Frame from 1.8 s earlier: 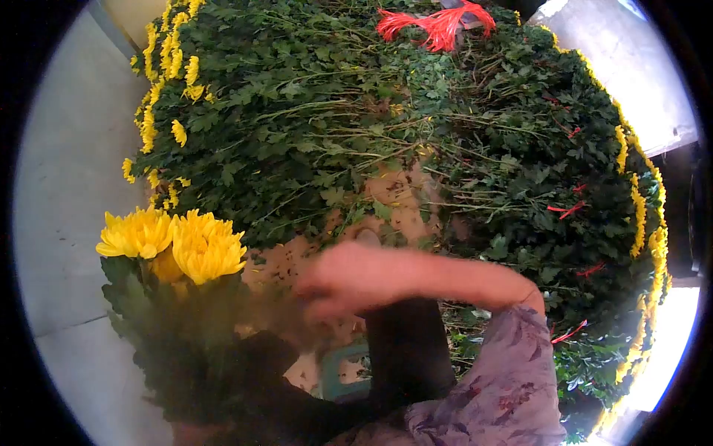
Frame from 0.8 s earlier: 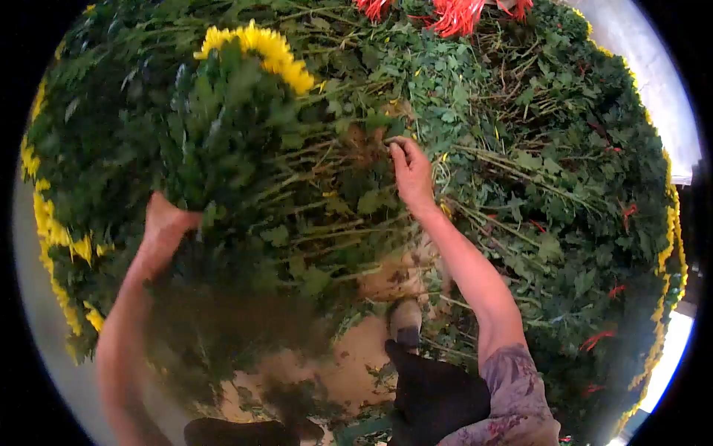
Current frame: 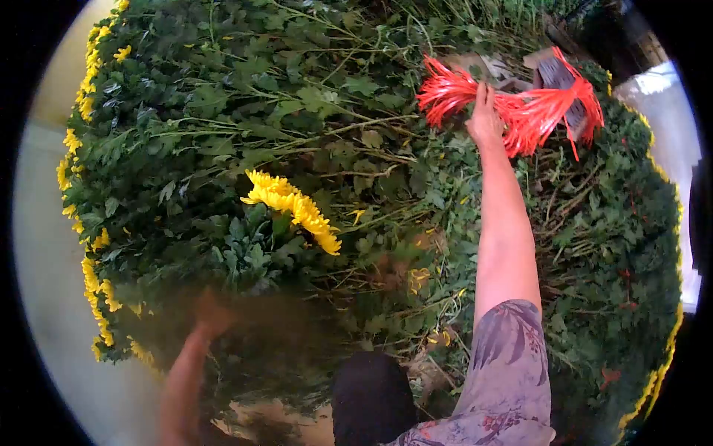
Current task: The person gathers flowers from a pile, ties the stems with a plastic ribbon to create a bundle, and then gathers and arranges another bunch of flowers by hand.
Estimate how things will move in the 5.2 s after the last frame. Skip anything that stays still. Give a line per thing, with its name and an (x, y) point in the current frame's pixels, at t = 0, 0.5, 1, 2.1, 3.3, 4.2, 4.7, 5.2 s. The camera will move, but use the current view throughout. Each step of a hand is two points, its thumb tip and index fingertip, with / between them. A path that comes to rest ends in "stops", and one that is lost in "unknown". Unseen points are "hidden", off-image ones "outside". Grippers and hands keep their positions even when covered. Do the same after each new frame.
large bouquet of yellow chrysanthemums: (256, 262) (249, 263) (214, 354) outside hidden outside outside hidden
bundle of red plastic ribbons: (474, 95) (463, 177) (391, 368) outside outside stops
left hand: (241, 314)/(220, 285) (236, 314)/(214, 283) (233, 347)/(225, 322) outside unknown
right hand: (476, 114)/(482, 84) (429, 205)/(439, 199) (382, 373)/(387, 360) outside outside outside outside unknown

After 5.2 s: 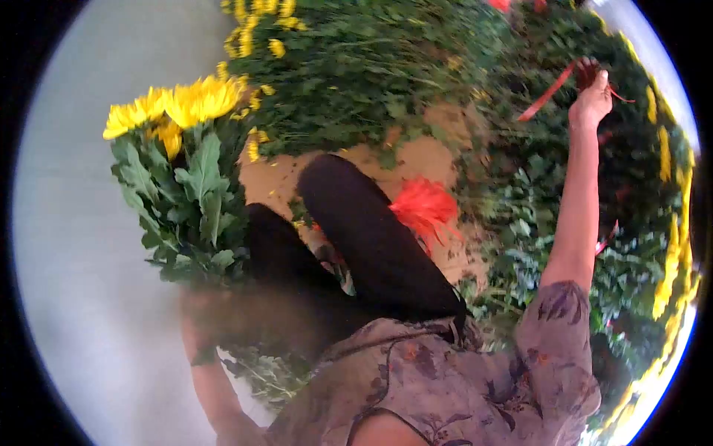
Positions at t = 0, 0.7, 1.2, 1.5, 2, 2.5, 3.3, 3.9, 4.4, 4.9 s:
large bouquet of yellow chrysanthemums: (195, 229) (254, 227) (280, 250) (281, 252) (288, 246) (283, 256) (278, 255) (285, 254) (280, 257) (280, 261)
single red plastic ribbon: (574, 72) (325, 279) (269, 183) (271, 192) (302, 226) (296, 240) (263, 211) (291, 231) (280, 227) (280, 237)
left hand: (221, 297)/(207, 265) (253, 262)/(259, 239) (302, 241)/(282, 217) (291, 219)/(287, 205) (286, 220)/(287, 215) (287, 226)/(283, 214) (258, 195)/(275, 196) (277, 214)/(270, 213) (267, 215)/(254, 211) (254, 237)/(248, 231)
right hand: (603, 72)/(590, 58) (308, 276)/(303, 264) (253, 154)/(260, 176) (274, 126)/(278, 144) (251, 205)/(260, 198) (271, 186)/(273, 193) (272, 207)/(275, 203) (285, 216)/(286, 211) (274, 198)/(278, 198) (306, 236)/(303, 230)

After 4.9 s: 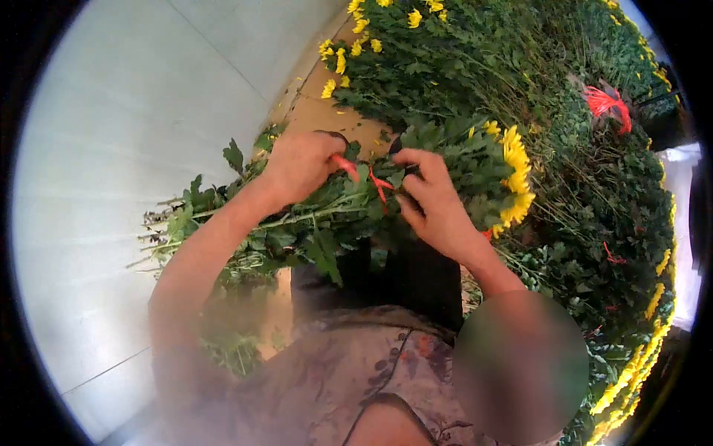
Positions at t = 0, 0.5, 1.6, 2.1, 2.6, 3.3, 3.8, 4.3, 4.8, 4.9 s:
large bouquet of yellow chrysanthemums: (359, 203) (351, 204) (342, 208) (354, 207) (357, 203) (353, 202) stops
single red plastic ribbon: (374, 181) (360, 185) (366, 193) (370, 197) (374, 201) (373, 190) (368, 190) (373, 182) stops
left hand: (339, 164)/(336, 156) (356, 131)/(346, 157) (360, 175)/(365, 171) (354, 180)/(360, 177) (370, 175)/(379, 161) (365, 170)/(375, 159) (363, 169)/(368, 166) (353, 185)/(365, 174) (352, 178)/(366, 174) (355, 172)/(367, 171)
right hand: (406, 195)/(413, 189) (366, 211)/(371, 201) (381, 213)/(388, 207) (371, 186)/(379, 179) (384, 180)/(391, 176) (394, 171)/(393, 159) (375, 185)/(379, 173) (389, 167)/(391, 163) (398, 165)/(388, 170) (399, 165)/(388, 170)

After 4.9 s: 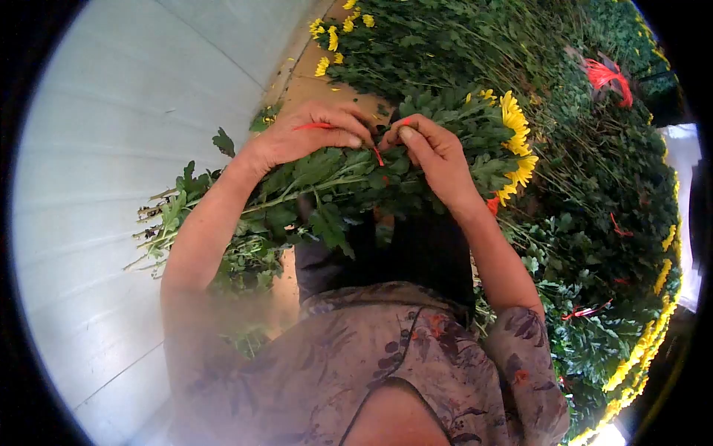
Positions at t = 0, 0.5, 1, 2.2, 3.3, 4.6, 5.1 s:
large bouquet of yellow chrysanthemums: (354, 178) (357, 178) (358, 175) (353, 179) (359, 176) (373, 145) (375, 143)
single red plastic ribbon: (377, 154) (374, 148) (381, 157) (372, 164) (380, 154) (461, 142) (462, 143)
left hand: (357, 142)/(369, 140) (370, 100)/(359, 113) (378, 111)/(371, 126) (358, 155)/(368, 148) (376, 143)/(381, 130) (224, 269)/(185, 231) (195, 227)/(182, 229)
right hand: (403, 132)/(392, 138) (402, 141)/(394, 147) (400, 156)/(396, 155) (381, 156)/(383, 146) (393, 143)/(392, 131) (472, 173)/(450, 117) (475, 177)/(456, 122)

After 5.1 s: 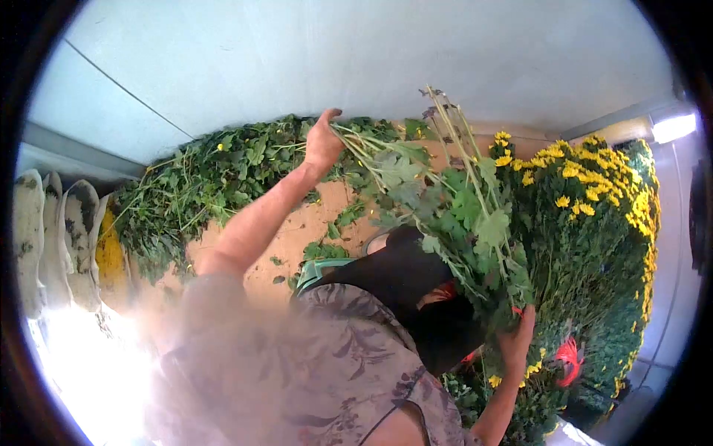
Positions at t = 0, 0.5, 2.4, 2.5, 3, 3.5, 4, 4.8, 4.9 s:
large bouquet of yellow chrysanthemums: (485, 256) (485, 258) (497, 430) (495, 424) (522, 388) stops
single red plastic ribbon: (517, 311) (516, 311) (495, 424) hidden hidden hidden hidden hidden hidden
small bunch of yellow chrysanthemums: hidden hidden hidden hidden (497, 241) (496, 233) (468, 203) (455, 204) (459, 202)
left hand: (355, 126)/(340, 108) (330, 131)/(353, 115) (310, 130)/(309, 128) (310, 145)/(309, 141) (402, 177)/(402, 176) (475, 199)/(469, 201) (468, 193)/(470, 185) (461, 197)/(460, 194) (464, 186)/(464, 189)
right hand: (498, 330)/(529, 302) (498, 329)/(527, 304) (498, 432)/(498, 433) (507, 418)/(512, 418) (465, 291)/(473, 280) (490, 249)/(505, 238) (485, 231)/(488, 235) (460, 245)/(455, 241) (456, 271)/(450, 268)

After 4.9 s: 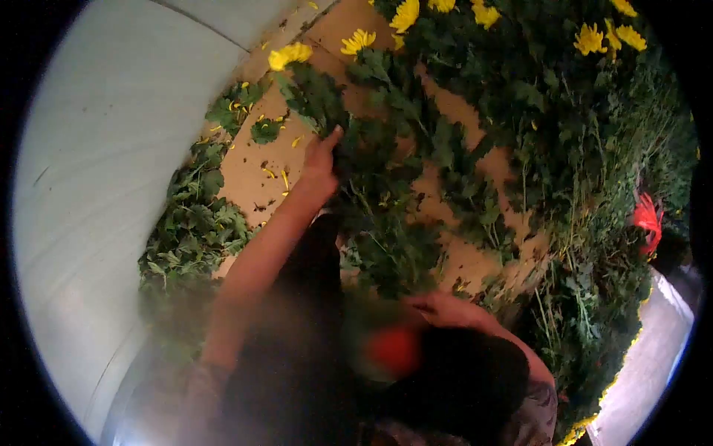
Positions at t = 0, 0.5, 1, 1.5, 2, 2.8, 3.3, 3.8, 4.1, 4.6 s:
small bunch of yellow chrysanthemums: (362, 173) (385, 165) (380, 168) (371, 170) (357, 169) (341, 168) (337, 167) (340, 177) (332, 170) (342, 171)
handful of yellow chrysanthemum stems: hidden hidden (590, 67) (577, 80) (579, 90) (410, 133) (359, 150) (368, 162) hidden hidden
single yellow chrysanthemum stem: hidden (571, 128) (571, 128) (563, 142) (473, 186) stops
left hand: (350, 138)/(359, 135) (385, 170)/(392, 142) (371, 177)/(380, 160) (363, 175)/(373, 160) (345, 161)/(360, 158) (336, 187)/(344, 172) (320, 170)/(337, 168) (308, 190)/(324, 183) (313, 182)/(327, 172) (315, 174)/(331, 172)
right hand: (416, 307)/(409, 293) (428, 228)/(433, 208) (590, 100)/(613, 83) (569, 121)/(579, 103) (577, 96)/(605, 72) (406, 156)/(428, 132) (353, 186)/(370, 151) (385, 185)/(398, 149) (366, 196)/(380, 158) (363, 201)/(378, 166)

